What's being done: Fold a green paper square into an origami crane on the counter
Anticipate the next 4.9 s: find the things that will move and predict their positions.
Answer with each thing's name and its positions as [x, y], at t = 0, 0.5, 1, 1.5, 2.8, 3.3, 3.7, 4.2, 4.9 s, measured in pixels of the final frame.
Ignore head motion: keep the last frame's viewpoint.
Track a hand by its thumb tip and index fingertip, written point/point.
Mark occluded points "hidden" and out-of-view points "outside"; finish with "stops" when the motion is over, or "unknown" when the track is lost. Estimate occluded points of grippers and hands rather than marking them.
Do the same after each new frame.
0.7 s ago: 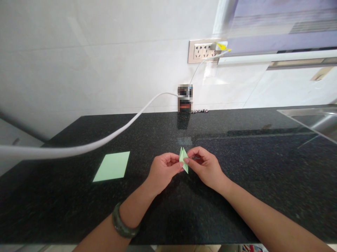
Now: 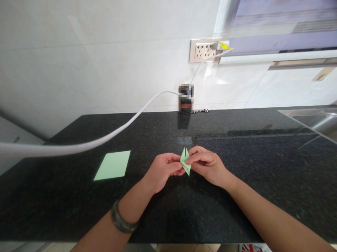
left hand: [185, 164]/[186, 162] [185, 161]/[185, 161] [185, 160]/[186, 161] [185, 160]/[187, 162] [186, 162]/[184, 163] [186, 164]/[183, 158] [183, 164]/[184, 161] [183, 159]/[182, 160] [181, 158]/[174, 153]
right hand: [190, 164]/[186, 164] [191, 160]/[187, 159] [186, 165]/[185, 164] [187, 165]/[186, 163] [191, 162]/[188, 160] [192, 161]/[187, 161] [191, 160]/[187, 160] [189, 158]/[188, 160] [186, 159]/[189, 151]

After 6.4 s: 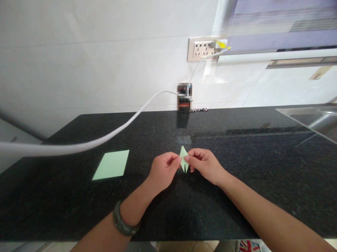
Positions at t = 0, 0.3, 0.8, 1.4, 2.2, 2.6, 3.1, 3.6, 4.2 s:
green origami paper crane: [184, 159] [185, 160] [184, 157] [190, 150] [183, 163] [183, 166] [183, 166] stops
right hand: [185, 158]/[186, 164] [184, 160]/[188, 165] [186, 156]/[188, 162] [192, 149]/[195, 156] [182, 160]/[185, 161] [184, 158]/[186, 161] [191, 151]/[187, 154] [188, 157]/[186, 159] [187, 160]/[187, 158]

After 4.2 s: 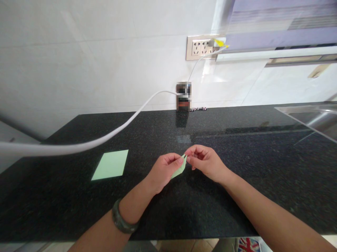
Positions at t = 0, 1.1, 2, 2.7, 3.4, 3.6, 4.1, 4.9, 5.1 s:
green origami paper crane: [180, 166] [180, 163] [178, 158] [177, 157] [174, 156] [175, 157] [175, 156] [181, 152] [181, 153]
left hand: [185, 159]/[185, 165] [185, 162]/[184, 164] [183, 160]/[183, 160] [182, 158]/[181, 160] [180, 155]/[178, 158] [182, 157]/[180, 158] [181, 155]/[179, 160] [176, 151]/[173, 151] [180, 154]/[180, 158]
right hand: [186, 159]/[186, 157] [189, 161]/[190, 163] [189, 164]/[185, 164] [188, 166]/[183, 164] [187, 158]/[184, 161] [183, 161]/[182, 164] [183, 160]/[180, 164] [190, 153]/[190, 157] [188, 157]/[190, 161]

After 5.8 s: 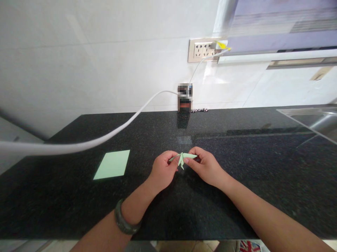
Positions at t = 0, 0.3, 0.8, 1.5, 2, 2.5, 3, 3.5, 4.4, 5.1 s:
green origami paper crane: [182, 159] [186, 161] [183, 154] [182, 152] [183, 151] [183, 151] [184, 155] [186, 164] [183, 157] [184, 157]
left hand: [181, 157]/[182, 162] [183, 158]/[182, 167] [179, 153]/[179, 164] [176, 150]/[179, 165] [174, 149]/[177, 160] [174, 150]/[178, 161] [177, 153]/[180, 163] [185, 162]/[182, 172] [180, 159]/[181, 167] [179, 160]/[181, 168]
right hand: [186, 159]/[189, 161] [187, 160]/[187, 166] [188, 155]/[187, 160] [187, 152]/[188, 161] [190, 151]/[190, 155] [190, 149]/[192, 158] [189, 151]/[190, 161] [188, 163]/[190, 167] [190, 157]/[188, 162] [189, 157]/[188, 162]

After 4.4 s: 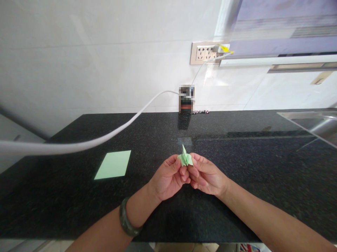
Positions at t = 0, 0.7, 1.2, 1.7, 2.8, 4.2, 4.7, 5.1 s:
left hand: [182, 161]/[183, 169] [182, 161]/[183, 170] [182, 161]/[183, 171] [182, 163]/[183, 171] [181, 162]/[184, 173] [177, 155]/[185, 168] [180, 158]/[181, 167] [180, 158]/[181, 170]

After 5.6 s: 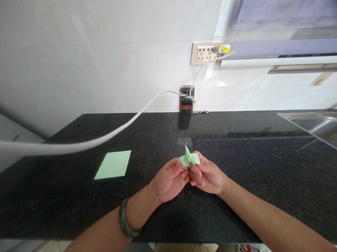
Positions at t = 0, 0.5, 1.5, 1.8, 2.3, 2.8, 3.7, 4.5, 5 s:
green origami paper crane: [189, 158] [189, 159] [189, 158] [191, 155] [185, 159] [186, 159] [187, 160] [190, 160] [189, 166]
left hand: [183, 163]/[183, 171] [183, 164]/[183, 173] [180, 165]/[184, 172] [169, 161]/[178, 177] [165, 157]/[183, 168] [176, 153]/[185, 162] [176, 154]/[186, 165] [183, 159]/[186, 168] [186, 164]/[186, 172]
right hand: [196, 161]/[195, 161] [196, 162]/[195, 162] [198, 160]/[198, 162] [200, 159]/[200, 162] [194, 154]/[196, 164] [201, 154]/[201, 164] [200, 153]/[198, 164] [193, 160]/[192, 163] [192, 163]/[192, 167]

